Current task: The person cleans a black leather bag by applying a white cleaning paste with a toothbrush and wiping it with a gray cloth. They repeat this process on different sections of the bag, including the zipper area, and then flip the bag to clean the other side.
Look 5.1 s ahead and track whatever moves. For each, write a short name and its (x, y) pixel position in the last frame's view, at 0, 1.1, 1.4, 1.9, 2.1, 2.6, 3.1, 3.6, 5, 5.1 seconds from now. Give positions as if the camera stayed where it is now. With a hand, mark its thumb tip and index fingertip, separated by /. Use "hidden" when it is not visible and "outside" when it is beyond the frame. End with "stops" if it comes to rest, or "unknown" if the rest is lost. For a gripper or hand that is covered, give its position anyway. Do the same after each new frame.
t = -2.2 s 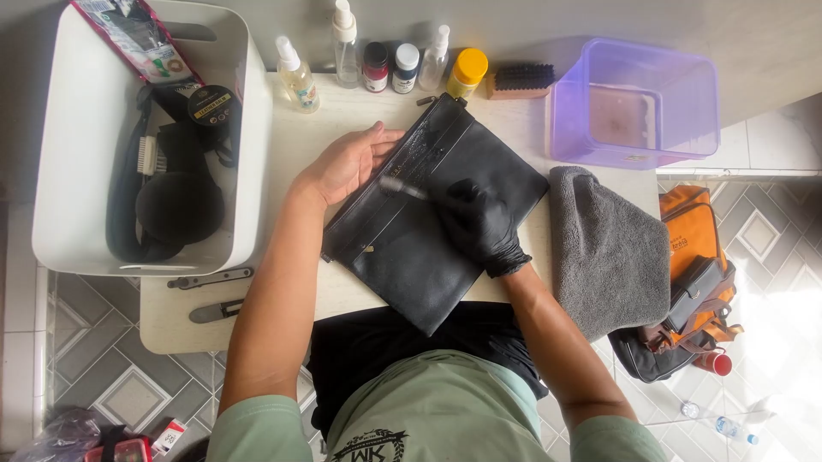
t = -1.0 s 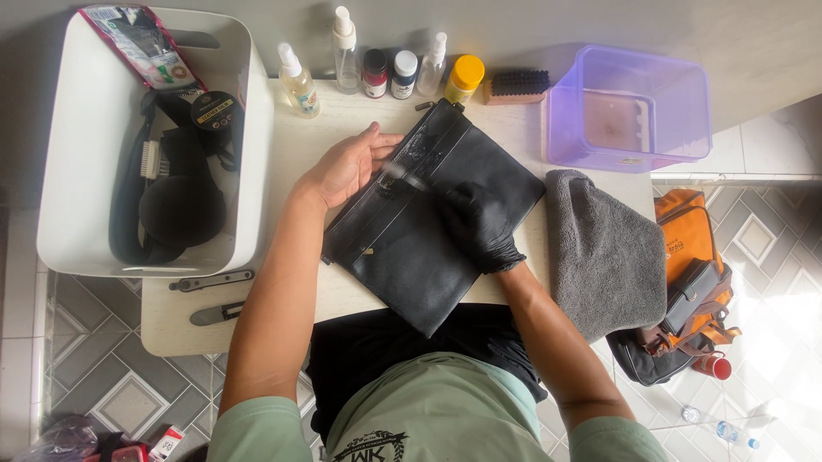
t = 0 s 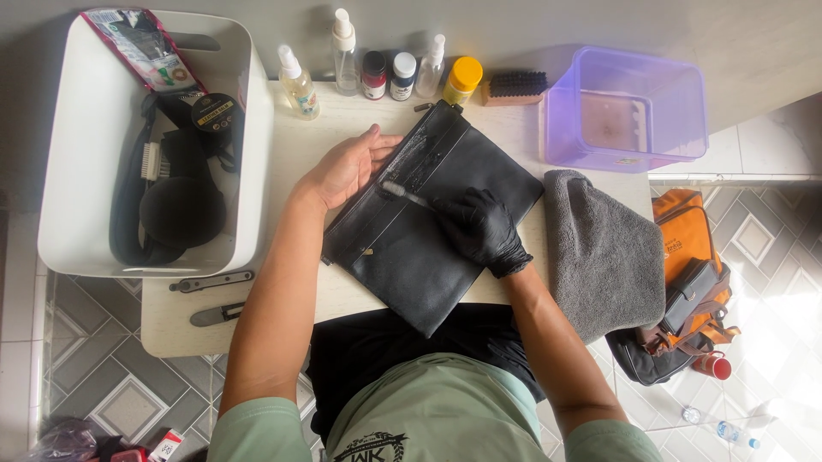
toothbrush: (424, 203) (438, 213) (435, 216) (431, 216) (445, 183) (427, 197) (407, 213) (417, 195) (431, 212) (427, 221)
right hand: (437, 216)/(433, 202) (448, 226)/(450, 215) (446, 228)/(445, 217) (442, 227)/(445, 216) (460, 207)/(459, 192) (437, 215)/(439, 204) (426, 227)/(425, 217) (433, 216)/(436, 206) (447, 223)/(448, 215) (440, 235)/(441, 226)

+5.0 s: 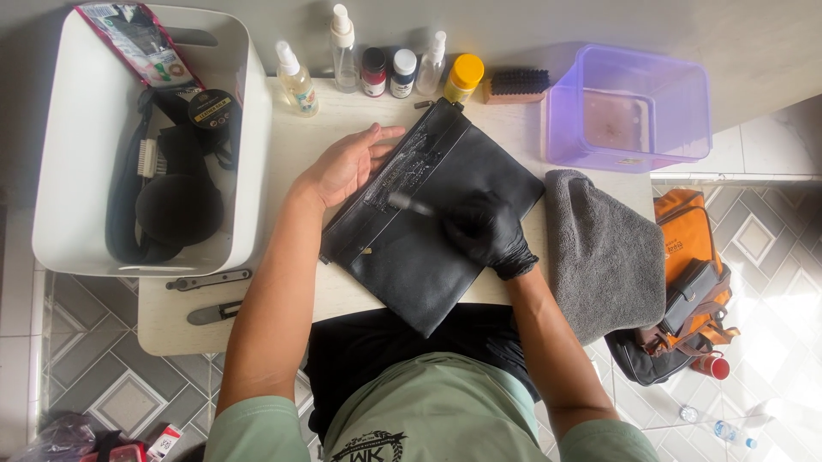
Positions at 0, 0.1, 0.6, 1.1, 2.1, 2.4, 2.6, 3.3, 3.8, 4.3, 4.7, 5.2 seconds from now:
toothbrush: (430, 212) (426, 221) (460, 175) (458, 169) (406, 209) (406, 208) (426, 180) (413, 189) (405, 202) (434, 173) (439, 183) (454, 172)
right hand: (446, 224)/(447, 215) (439, 235)/(440, 226) (466, 197)/(467, 182) (467, 188)/(469, 174) (423, 221)/(423, 213) (424, 223)/(421, 211) (439, 206)/(439, 193) (429, 211)/(428, 196) (422, 217)/(420, 203) (443, 194)/(445, 179) (451, 203)/(452, 187) (468, 191)/(467, 175)

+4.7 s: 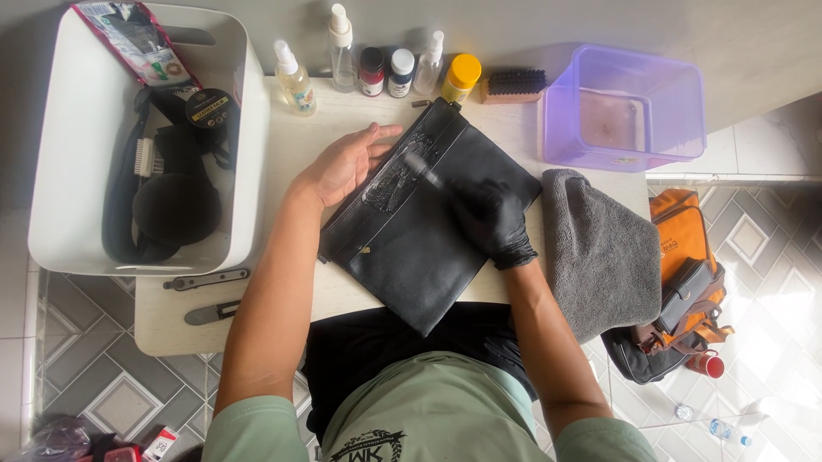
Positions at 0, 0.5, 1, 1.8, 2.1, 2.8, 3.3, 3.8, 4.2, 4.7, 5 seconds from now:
toothbrush: (438, 182) (453, 172) (519, 167) (588, 126) stops
gray cloth: (600, 253) (600, 253) (600, 253) (600, 253) (600, 253) (600, 253) (595, 267) (524, 234) (517, 228) (509, 231) (505, 233)
right hand: (450, 202)/(451, 186) (466, 190)/(465, 175) (529, 189)/(526, 170) (605, 146)/(603, 133) (622, 155)/(637, 129) (585, 200)/(616, 187) (539, 218)/(541, 219) (456, 150)/(462, 127) (426, 159)/(415, 138) (412, 184)/(396, 160) (406, 189)/(390, 167)

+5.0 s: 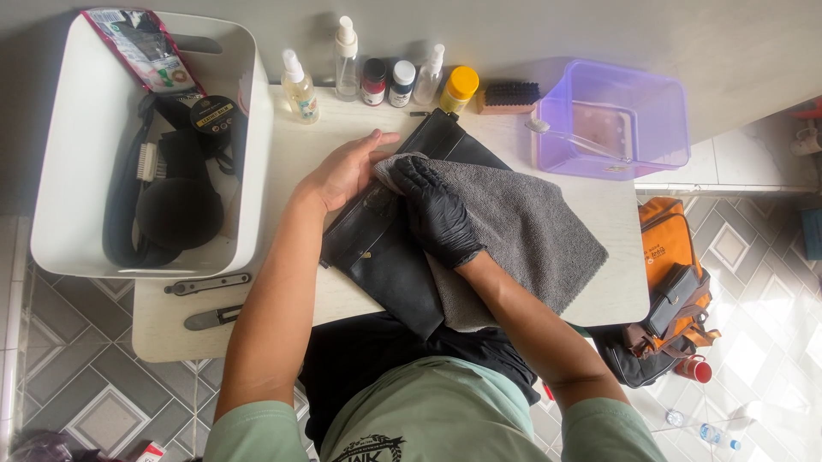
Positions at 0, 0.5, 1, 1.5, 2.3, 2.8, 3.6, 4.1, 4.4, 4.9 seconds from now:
gray cloth: (503, 237) (497, 240) (494, 243) (490, 245) (476, 255) (477, 255) (490, 251) (478, 253) (490, 251) (495, 243)
right hand: (407, 196)/(391, 174) (398, 207)/(375, 186) (397, 215)/(377, 202) (390, 231)/(365, 215) (391, 221)/(375, 179) (375, 237)/(359, 198) (412, 199)/(403, 171) (389, 240)/(365, 220) (411, 192)/(400, 165) (426, 154)/(423, 126)

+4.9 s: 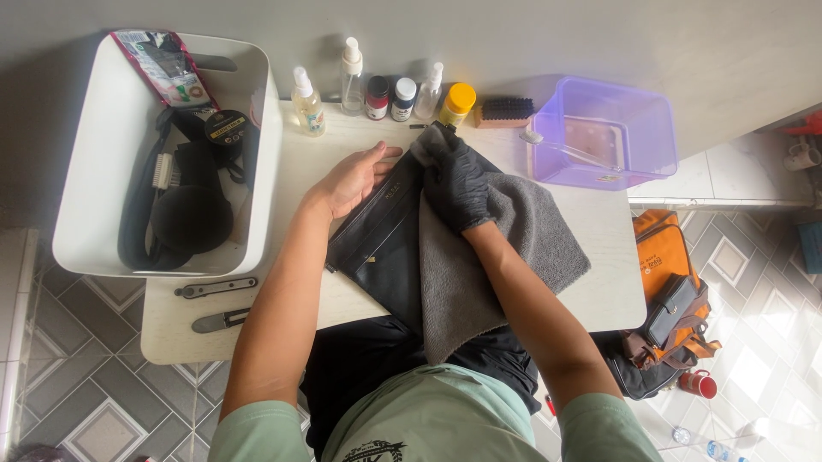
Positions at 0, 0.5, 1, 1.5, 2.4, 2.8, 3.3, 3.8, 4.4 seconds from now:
toothbrush: (572, 151) (572, 151) (572, 151) (572, 151) (572, 151) (572, 151) (572, 151) (572, 151) (595, 140)
gray cloth: (493, 249) (475, 265) (491, 258) (487, 262) (606, 295) (632, 286) (577, 272) (582, 262) (582, 262)
right hand: (426, 164)/(423, 138) (386, 250)/(368, 227) (417, 180)/(418, 158) (413, 202)/(408, 174) (753, 278)/(780, 278) (713, 228)/(710, 223) (567, 228)/(566, 200) (581, 152)/(580, 139) (614, 139)/(595, 141)

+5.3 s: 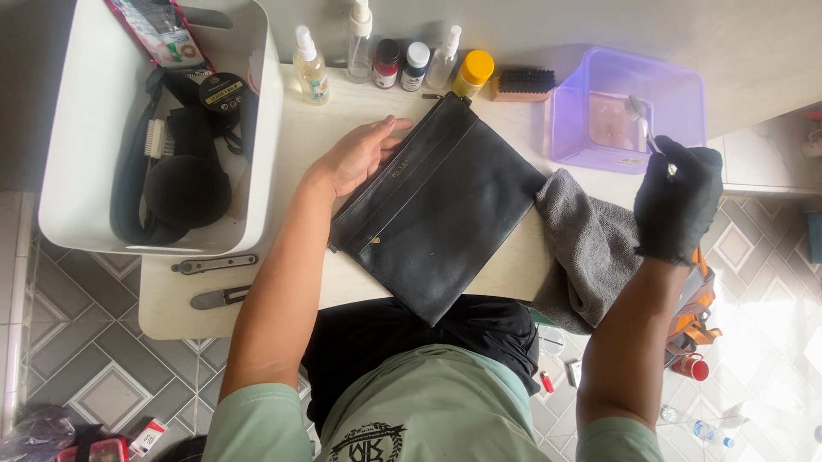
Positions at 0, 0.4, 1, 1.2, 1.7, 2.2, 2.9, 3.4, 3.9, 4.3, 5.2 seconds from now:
toothbrush: (651, 139) (445, 191) (450, 159) (441, 160) (454, 146) (467, 133) (484, 140) (488, 137) (494, 138) (457, 179) (445, 188)
right hand: (658, 157)/(649, 142) (465, 198)/(452, 183) (460, 174)/(450, 159) (451, 177)/(441, 161) (466, 158)/(460, 145) (474, 146)/(470, 133) (492, 159)/(489, 146) (496, 147)/(493, 134) (498, 151)/(497, 140) (476, 183)/(468, 170) (454, 200)/(450, 186)

